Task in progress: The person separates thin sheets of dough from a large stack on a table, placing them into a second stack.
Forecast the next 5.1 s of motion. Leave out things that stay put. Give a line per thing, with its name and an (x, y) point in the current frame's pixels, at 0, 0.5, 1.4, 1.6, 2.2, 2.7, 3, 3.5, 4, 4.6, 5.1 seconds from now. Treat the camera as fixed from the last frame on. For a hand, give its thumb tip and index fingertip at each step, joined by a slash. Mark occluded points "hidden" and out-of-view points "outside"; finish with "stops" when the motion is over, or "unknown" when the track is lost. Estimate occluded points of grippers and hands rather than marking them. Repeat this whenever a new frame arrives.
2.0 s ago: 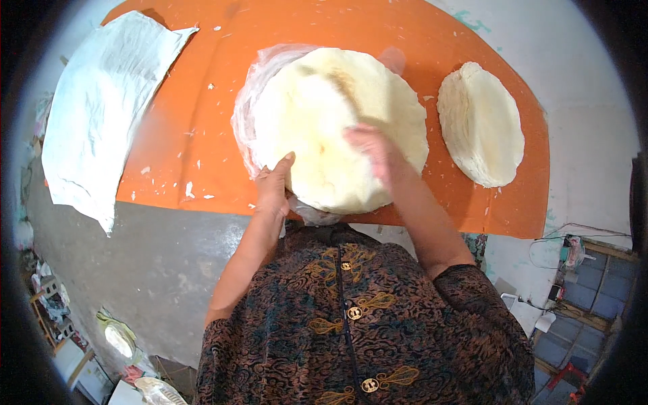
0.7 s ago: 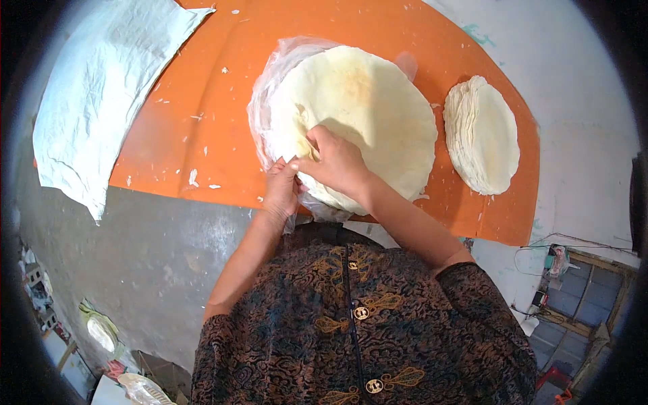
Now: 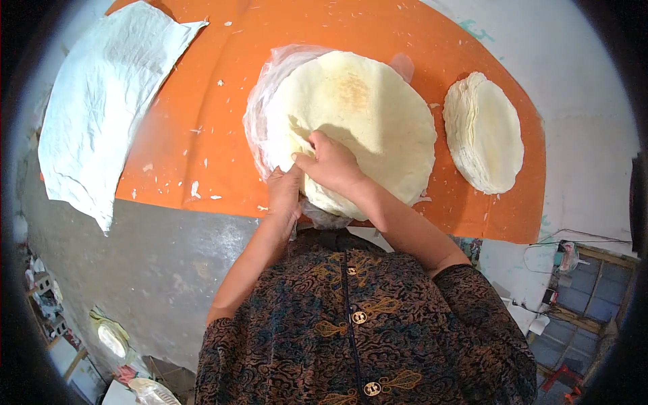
bunch of thin round dough sheets: (359, 127) (364, 129) (366, 132) (362, 131) (361, 128) (362, 128) (370, 129) (408, 128) (448, 110) (360, 125) (360, 126)
left hand: (301, 158)/(302, 153) (300, 146)/(299, 156) (286, 159)/(299, 157) (281, 153)/(299, 152) (285, 142)/(302, 150) (291, 144)/(303, 151) (298, 145)/(303, 149) (300, 147)/(292, 156) (281, 163)/(284, 163) (281, 155)/(291, 156) (288, 149)/(295, 152)
right hand: (303, 155)/(309, 146) (315, 145)/(314, 149) (316, 140)/(319, 143) (319, 140)/(319, 141) (309, 135)/(312, 138) (299, 136)/(314, 138) (315, 133)/(316, 130) (450, 121)/(433, 111) (423, 91)/(420, 85) (322, 157)/(319, 146) (301, 167)/(311, 146)

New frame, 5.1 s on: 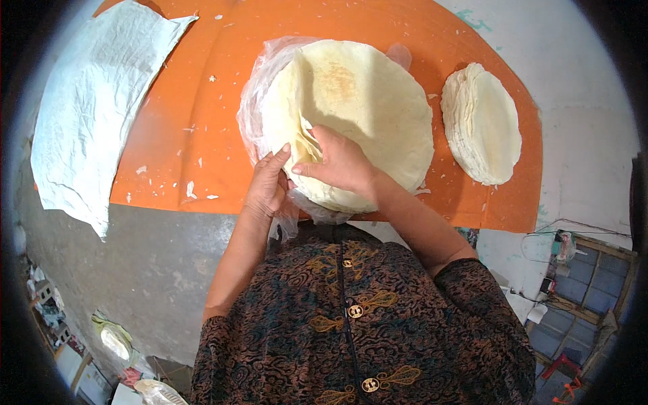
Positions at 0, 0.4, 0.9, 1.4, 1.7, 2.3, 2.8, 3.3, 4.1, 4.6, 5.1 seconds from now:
bunch of thin round dough sheets: (359, 119) (360, 120) (368, 122) (499, 116) (478, 88) (362, 118) (361, 118) (365, 118) (361, 113) (369, 103) (358, 127)
left hand: (286, 145)/(293, 148) (285, 146)/(292, 150) (312, 147)/(301, 142) (304, 149)/(293, 146) (272, 144)/(284, 142) (291, 148)/(296, 148) (294, 151)/(296, 148) (296, 150)/(292, 148) (276, 145)/(291, 143) (294, 154)/(276, 151) (339, 161)/(329, 155)
right hand: (300, 163)/(310, 141) (304, 162)/(310, 137) (312, 147)/(317, 131) (541, 114)/(526, 95) (458, 82)/(449, 78) (302, 143)/(312, 136) (307, 146)/(307, 137) (418, 107)/(404, 104) (319, 131)/(325, 123) (354, 123)/(358, 118) (419, 166)/(410, 174)

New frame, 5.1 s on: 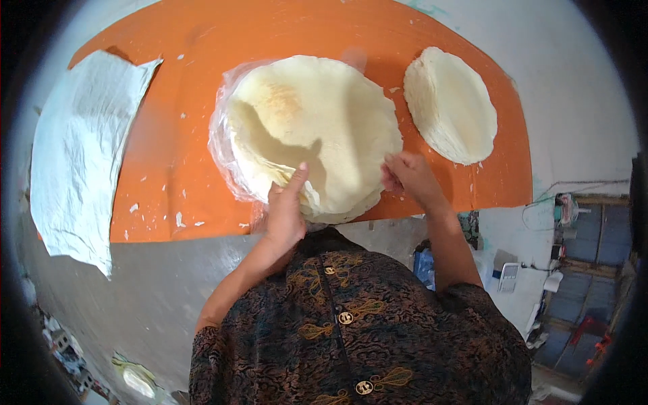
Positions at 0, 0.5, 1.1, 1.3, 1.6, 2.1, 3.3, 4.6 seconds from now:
bunch of thin round dough sheets: (316, 134) (347, 135) (317, 135) (321, 131) (318, 131) (319, 133) (392, 164) (480, 107)
left hand: (302, 168)/(297, 165) (245, 139)/(257, 127) (244, 154)/(252, 152) (245, 148)/(256, 147) (243, 147)/(257, 145) (231, 164)/(262, 155) (254, 166)/(264, 147) (438, 89)/(425, 79)
right hand: (382, 157)/(378, 167) (443, 153)/(404, 136) (384, 136)/(389, 124) (355, 175)/(361, 136) (328, 204)/(320, 165) (337, 194)/(328, 172) (453, 144)/(441, 133) (490, 136)/(497, 132)

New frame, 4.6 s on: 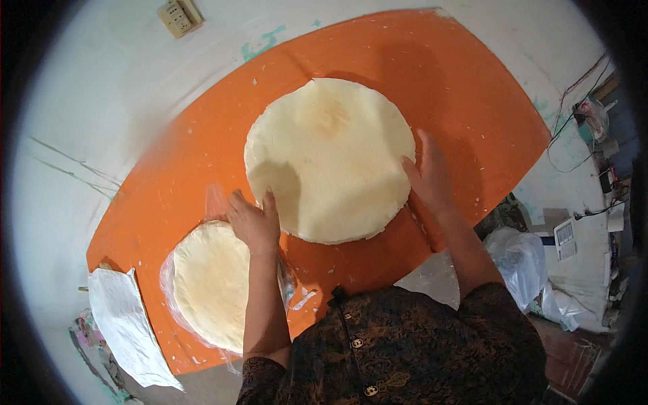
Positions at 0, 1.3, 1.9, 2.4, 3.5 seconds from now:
bunch of thin round dough sheets: (330, 159) (279, 201) stops
left hand: (268, 188)/(255, 184) (238, 345)/(240, 345) (183, 318)/(185, 315) (223, 349)/(228, 346) (211, 325)/(220, 321)
right hand: (401, 157)/(414, 135) (237, 241)/(246, 216) (253, 309)/(251, 287) (232, 331)/(222, 321) (220, 317)/(225, 313)

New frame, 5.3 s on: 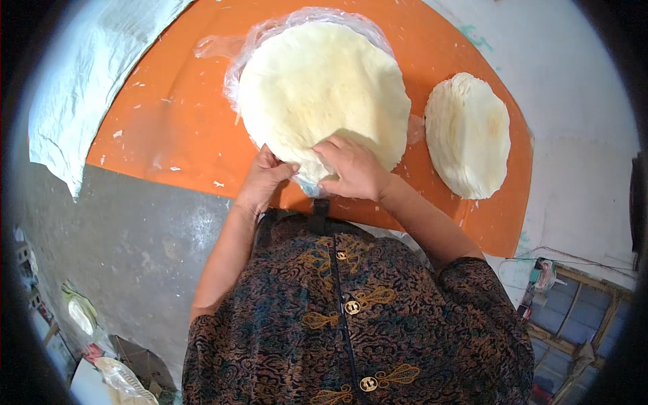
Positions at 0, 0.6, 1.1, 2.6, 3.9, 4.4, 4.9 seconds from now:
bunch of thin round dough sheets: (324, 101) (326, 102) (328, 101) (324, 99) (326, 101) (435, 35) (324, 100)
left hand: (299, 164)/(293, 142) (301, 164)/(293, 143) (308, 146)/(292, 135) (287, 154)/(288, 142) (284, 141)/(287, 144) stops
right hand: (324, 181)/(319, 150) (333, 161)/(331, 150) (339, 168)/(337, 141) (309, 165)/(313, 146) (319, 136)/(322, 135) (452, 42)/(445, 34) (311, 153)/(314, 147)

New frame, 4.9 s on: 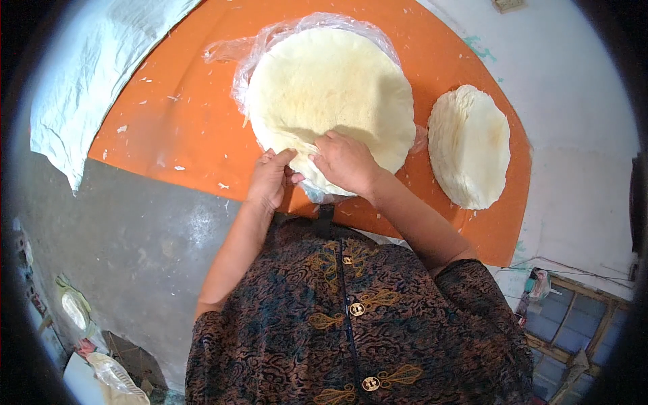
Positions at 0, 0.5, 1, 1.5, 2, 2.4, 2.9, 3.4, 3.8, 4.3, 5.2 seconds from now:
bunch of thin round dough sheets: (332, 106) (332, 107) (333, 107) (377, 96) (429, 62) (337, 105) (338, 106) (335, 106) (488, 68) (337, 106) (340, 106)
right hand: (317, 158)/(320, 152) (311, 154)/(313, 145) (318, 165)/(322, 147) (417, 94)/(411, 93) (404, 58)/(397, 58) (315, 141)/(320, 140) (313, 163)/(313, 141) (313, 145)/(317, 144) (536, 53)/(534, 56) (315, 138)/(316, 137) (316, 140)/(316, 134)

